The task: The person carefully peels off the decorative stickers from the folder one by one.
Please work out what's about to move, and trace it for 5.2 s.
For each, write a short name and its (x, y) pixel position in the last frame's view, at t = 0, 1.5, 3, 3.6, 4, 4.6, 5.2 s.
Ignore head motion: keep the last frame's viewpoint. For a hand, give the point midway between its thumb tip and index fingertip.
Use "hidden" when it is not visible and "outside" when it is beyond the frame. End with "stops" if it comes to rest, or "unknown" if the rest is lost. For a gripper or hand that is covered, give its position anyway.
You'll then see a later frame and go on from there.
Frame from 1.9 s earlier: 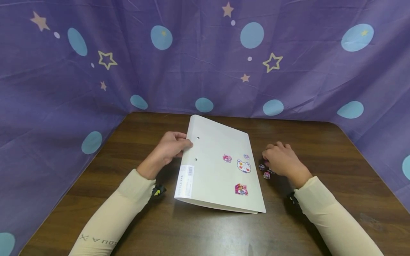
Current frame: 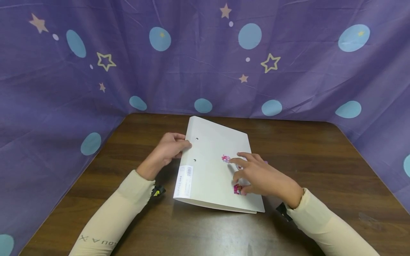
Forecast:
red square cartoon sticker: (239, 190) (238, 193) (240, 192) (241, 192) (241, 190) (246, 184) (257, 170)
right hand: (234, 191) (232, 194) (234, 190) (238, 189) (241, 189) (243, 185) (257, 170)

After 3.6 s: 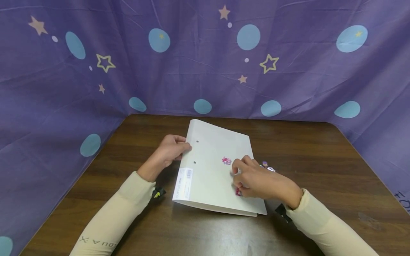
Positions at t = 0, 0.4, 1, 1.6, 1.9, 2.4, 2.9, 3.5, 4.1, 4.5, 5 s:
red square cartoon sticker: (240, 192) (241, 191) (245, 184) (257, 170) (265, 162) (272, 161) (273, 162) (273, 162) (272, 162) (274, 163) hidden
right hand: (238, 190) (240, 190) (243, 186) (257, 170) (266, 163) (273, 162) (273, 163) (271, 164) (270, 165) (262, 156) (246, 157)

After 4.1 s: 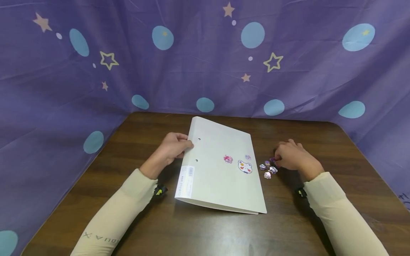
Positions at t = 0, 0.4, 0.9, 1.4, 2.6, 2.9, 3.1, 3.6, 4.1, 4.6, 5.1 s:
small pale purple sticker: (248, 157) (248, 157) (248, 157) (248, 157) (248, 157) (249, 158) (252, 156) (260, 159) (260, 161) (260, 161) hidden
right hand: (273, 164) (265, 155) (248, 156) (243, 158) (246, 158) (249, 158) (252, 156) (258, 158) (257, 160) (257, 160) (244, 158)

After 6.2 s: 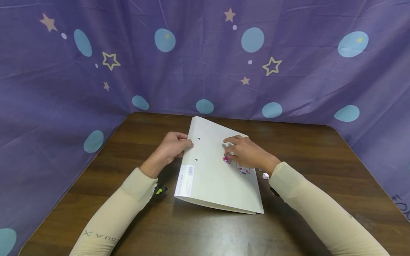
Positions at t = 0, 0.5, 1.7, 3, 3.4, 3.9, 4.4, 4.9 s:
pink cartoon character sticker: (227, 159) (227, 160) (229, 160) (252, 155) (261, 155) stops
right hand: (222, 157) (221, 158) (226, 158) (251, 154) (260, 154) (261, 156) (259, 157) (257, 154)

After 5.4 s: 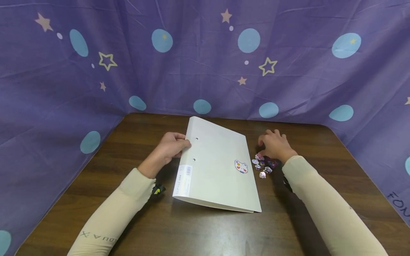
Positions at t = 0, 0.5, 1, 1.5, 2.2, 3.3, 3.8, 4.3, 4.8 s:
right hand: (255, 151) (255, 150) (250, 157) (242, 163) (236, 167) (234, 172) (234, 168) (234, 166) (236, 164)

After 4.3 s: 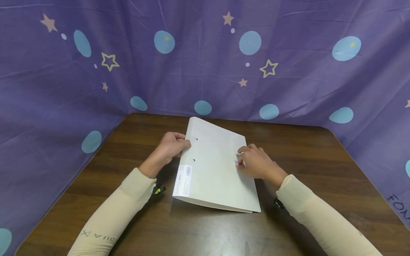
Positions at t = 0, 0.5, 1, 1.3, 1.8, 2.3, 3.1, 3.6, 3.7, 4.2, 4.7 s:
white paint palette sticker: (239, 165) (242, 165) (247, 159) (252, 153) (258, 148) (258, 155) stops
right hand: (234, 166) (237, 165) (243, 158) (249, 153) (256, 151) (254, 155) (253, 159) (252, 155) (250, 154) (231, 155) (222, 160)

